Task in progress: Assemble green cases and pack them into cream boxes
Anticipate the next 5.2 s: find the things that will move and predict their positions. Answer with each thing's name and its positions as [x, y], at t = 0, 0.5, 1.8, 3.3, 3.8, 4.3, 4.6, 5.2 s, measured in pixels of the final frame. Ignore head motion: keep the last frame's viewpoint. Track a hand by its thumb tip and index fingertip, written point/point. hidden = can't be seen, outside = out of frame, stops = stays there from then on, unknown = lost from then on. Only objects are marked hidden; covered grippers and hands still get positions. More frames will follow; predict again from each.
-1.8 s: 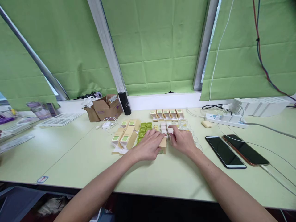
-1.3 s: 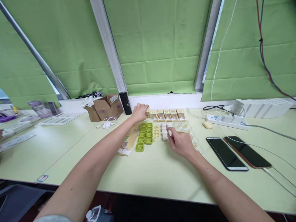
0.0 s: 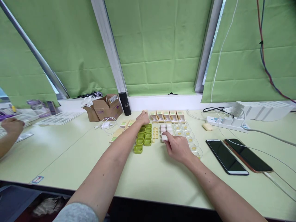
green plastic case: [138, 149] [138, 149] hidden [161, 133] [161, 134] [161, 137] [155, 133] [151, 129]
left hand: [147, 122]/[148, 115] [147, 122]/[148, 113] [141, 152]/[142, 158] [158, 137]/[158, 128] [155, 134]/[158, 128] [157, 140]/[163, 132] [154, 137]/[156, 128] [155, 135]/[150, 125]
right hand: [167, 141]/[164, 135] [165, 144]/[162, 141] [159, 149]/[159, 145] [162, 140]/[163, 129] [162, 139]/[163, 131] [161, 138]/[161, 133] [162, 140]/[160, 134] [155, 152]/[154, 149]

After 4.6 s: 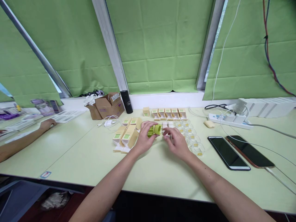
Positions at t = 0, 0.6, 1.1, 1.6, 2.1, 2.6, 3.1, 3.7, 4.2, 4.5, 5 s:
green plastic case: [157, 129] [154, 126] [154, 126] [157, 129] [159, 131] [161, 132] [162, 134] [163, 135] [162, 136] [163, 136] [162, 133]
left hand: [156, 134]/[158, 125] [157, 131]/[152, 122] [156, 131]/[152, 123] [158, 135]/[156, 124] [161, 136]/[159, 126] [161, 138]/[160, 127] [163, 139]/[162, 128] [164, 140]/[164, 130] [164, 140]/[164, 130] [164, 140]/[165, 130] [163, 139]/[162, 127]
right hand: [164, 137]/[162, 131] [157, 148]/[156, 145] [164, 140]/[162, 142] [167, 131]/[165, 128] [170, 126]/[169, 130] [166, 133]/[167, 131] [168, 135]/[164, 133] [167, 134]/[164, 135] [166, 135]/[164, 136] [166, 135]/[164, 136] [167, 138]/[162, 128]

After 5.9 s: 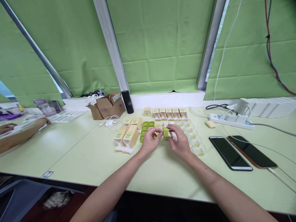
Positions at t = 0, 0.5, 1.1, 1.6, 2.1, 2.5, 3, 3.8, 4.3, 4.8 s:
left hand: [162, 133]/[162, 133] [162, 132]/[162, 133] [162, 132]/[161, 133] [162, 132]/[161, 132] [162, 131]/[161, 132] [162, 131]/[160, 132] [158, 131]/[157, 126] [163, 136]/[164, 127] stops
right hand: [170, 136]/[166, 128] [169, 136]/[166, 129] [168, 136]/[166, 128] [169, 136]/[167, 128] [169, 136]/[167, 128] [170, 135]/[168, 127] [171, 134]/[170, 123] [168, 137]/[162, 130] stops

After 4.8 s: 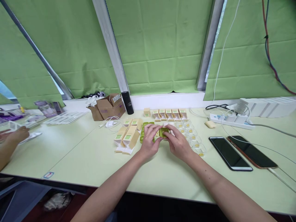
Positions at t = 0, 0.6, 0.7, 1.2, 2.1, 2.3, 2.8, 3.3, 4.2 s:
green plastic case: [164, 132] [165, 129] [166, 128] [166, 133] [156, 124] [155, 125] [155, 125] [155, 127] [157, 128]
white roller: hidden hidden hidden hidden [174, 136] [174, 137] [174, 141] [171, 127] [173, 131]
left hand: [163, 136]/[164, 127] [161, 135]/[162, 125] [161, 135]/[163, 126] [165, 138]/[164, 126] [156, 129]/[155, 122] [154, 129]/[154, 123] [155, 130]/[152, 123] [156, 133]/[153, 122] [160, 135]/[157, 123]
right hand: [168, 137]/[161, 133] [169, 132]/[166, 131] [171, 129]/[168, 130] [171, 127]/[169, 136] [176, 137]/[175, 136] [175, 141]/[174, 137] [176, 142]/[175, 139] [174, 127]/[172, 129] [169, 135]/[171, 129]

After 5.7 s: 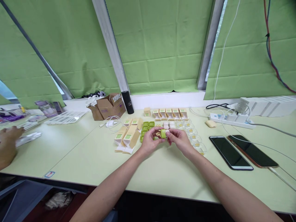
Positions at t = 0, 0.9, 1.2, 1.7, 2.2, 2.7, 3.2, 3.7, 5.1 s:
green plastic case: [163, 134] [164, 130] [161, 127] [162, 130] [161, 130] [161, 130] [161, 131] [161, 131] [163, 128]
left hand: [167, 140]/[163, 129] [165, 137]/[164, 124] [162, 132]/[161, 122] [163, 132]/[162, 123] [164, 132]/[162, 124] [163, 133]/[163, 127] [166, 134]/[165, 127] [166, 135]/[164, 127] [165, 137]/[163, 125]
right hand: [165, 132]/[164, 136] [165, 131]/[166, 131] [164, 134]/[166, 130] [166, 135]/[163, 129] [166, 136]/[162, 129] [166, 136]/[162, 128] [166, 136]/[163, 129] [166, 136]/[162, 129] [166, 137]/[165, 126]

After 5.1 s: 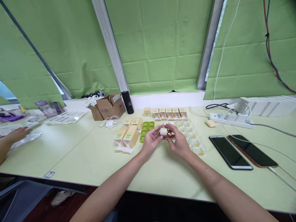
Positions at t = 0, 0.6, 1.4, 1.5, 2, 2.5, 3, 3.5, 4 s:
green plastic case: [163, 128] [164, 130] [162, 130] [161, 130] [160, 129] [153, 125] [152, 124] [152, 124] [149, 123]
white roller: [163, 131] [165, 126] hidden hidden hidden [157, 127] [156, 126] [155, 126] [152, 124]
clear plastic cover with yellow sticker: [199, 149] [199, 149] [199, 149] [199, 149] [199, 149] [198, 149] [185, 151] [161, 145] [162, 129]
left hand: [165, 137]/[163, 125] [161, 134]/[158, 123] [164, 135]/[162, 125] [164, 134]/[161, 125] [163, 134]/[159, 126] [154, 127]/[154, 129] [152, 126]/[152, 128] [152, 126]/[151, 128] [149, 125]/[150, 126]
right hand: [166, 137]/[165, 126] [166, 132]/[168, 126] [169, 130]/[166, 130] [169, 130]/[166, 130] [169, 131]/[165, 130] [198, 141]/[195, 142] [192, 150]/[189, 155] [167, 149]/[163, 141] [164, 132]/[160, 124]

